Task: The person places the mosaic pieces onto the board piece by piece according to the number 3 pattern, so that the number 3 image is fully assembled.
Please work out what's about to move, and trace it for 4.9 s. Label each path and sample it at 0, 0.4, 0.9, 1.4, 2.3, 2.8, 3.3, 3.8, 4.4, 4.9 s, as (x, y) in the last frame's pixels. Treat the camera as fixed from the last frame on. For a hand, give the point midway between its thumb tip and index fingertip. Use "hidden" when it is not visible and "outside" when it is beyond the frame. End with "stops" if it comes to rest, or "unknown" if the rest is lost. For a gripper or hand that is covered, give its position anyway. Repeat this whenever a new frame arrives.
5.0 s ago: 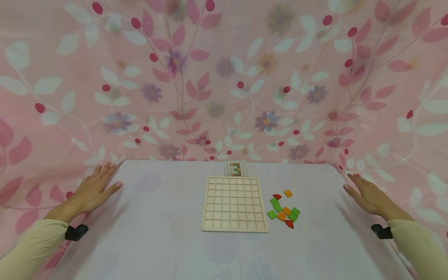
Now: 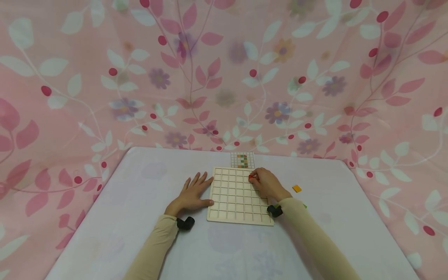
right hand: (249, 180) (246, 180) (245, 181) (244, 181) (244, 180) (246, 180) (268, 185) (284, 196) (280, 199) (279, 199)

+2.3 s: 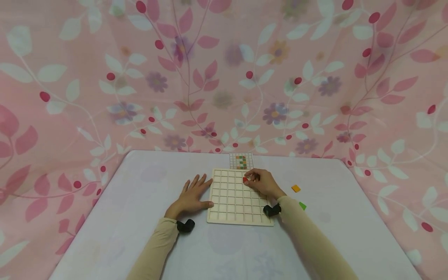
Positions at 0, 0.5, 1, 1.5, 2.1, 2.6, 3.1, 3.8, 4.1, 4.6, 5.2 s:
green square mosaic piece: (279, 195) (279, 195) (279, 195) (279, 195) (279, 195) (278, 194) (277, 192) (262, 185) (252, 184) (242, 183) (240, 182)
right hand: (243, 181) (245, 181) (266, 185) (283, 195) (279, 199) (278, 199) (279, 195) (263, 186) (255, 185) (244, 184) (241, 183)

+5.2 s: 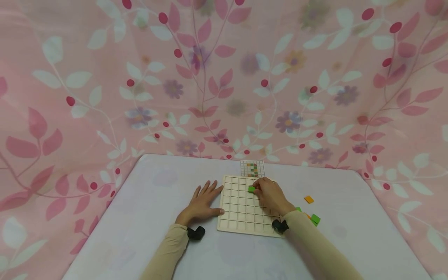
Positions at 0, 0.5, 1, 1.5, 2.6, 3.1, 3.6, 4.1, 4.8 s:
right hand: (252, 191) (252, 190) (250, 190) (251, 189) (253, 185) (266, 181) (302, 192) (311, 202) (312, 202)

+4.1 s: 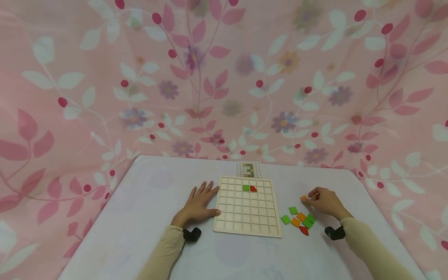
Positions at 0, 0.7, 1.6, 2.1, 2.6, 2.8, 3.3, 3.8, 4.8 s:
orange square mosaic piece: (304, 198) (305, 198) (304, 199) (304, 199) (294, 195) (289, 193) (272, 190) (257, 188) (241, 189)
right hand: (307, 201) (308, 201) (306, 202) (308, 202) (297, 198) (292, 196) (275, 192) (259, 189) (242, 190)

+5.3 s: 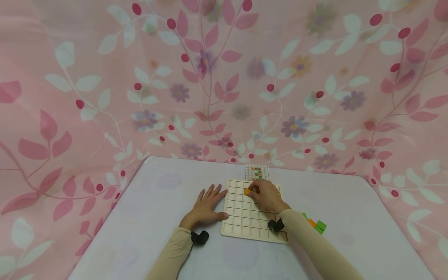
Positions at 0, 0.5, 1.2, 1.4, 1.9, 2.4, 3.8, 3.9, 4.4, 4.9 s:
right hand: (247, 193) (246, 193) (246, 194) (246, 193) (245, 193) (244, 192) (306, 214) (309, 217) (318, 222) (323, 226)

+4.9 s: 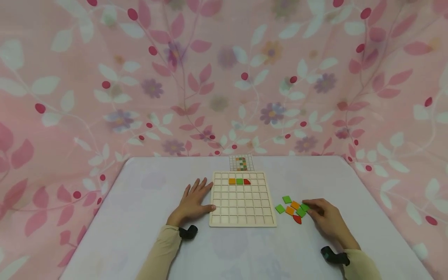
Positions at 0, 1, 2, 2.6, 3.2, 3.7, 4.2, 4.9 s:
green square mosaic piece: (305, 208) (305, 207) (292, 198) (265, 187) (253, 184) (249, 188) stops
right hand: (305, 208) (308, 209) (294, 200) (267, 187) (255, 185) (251, 188) stops

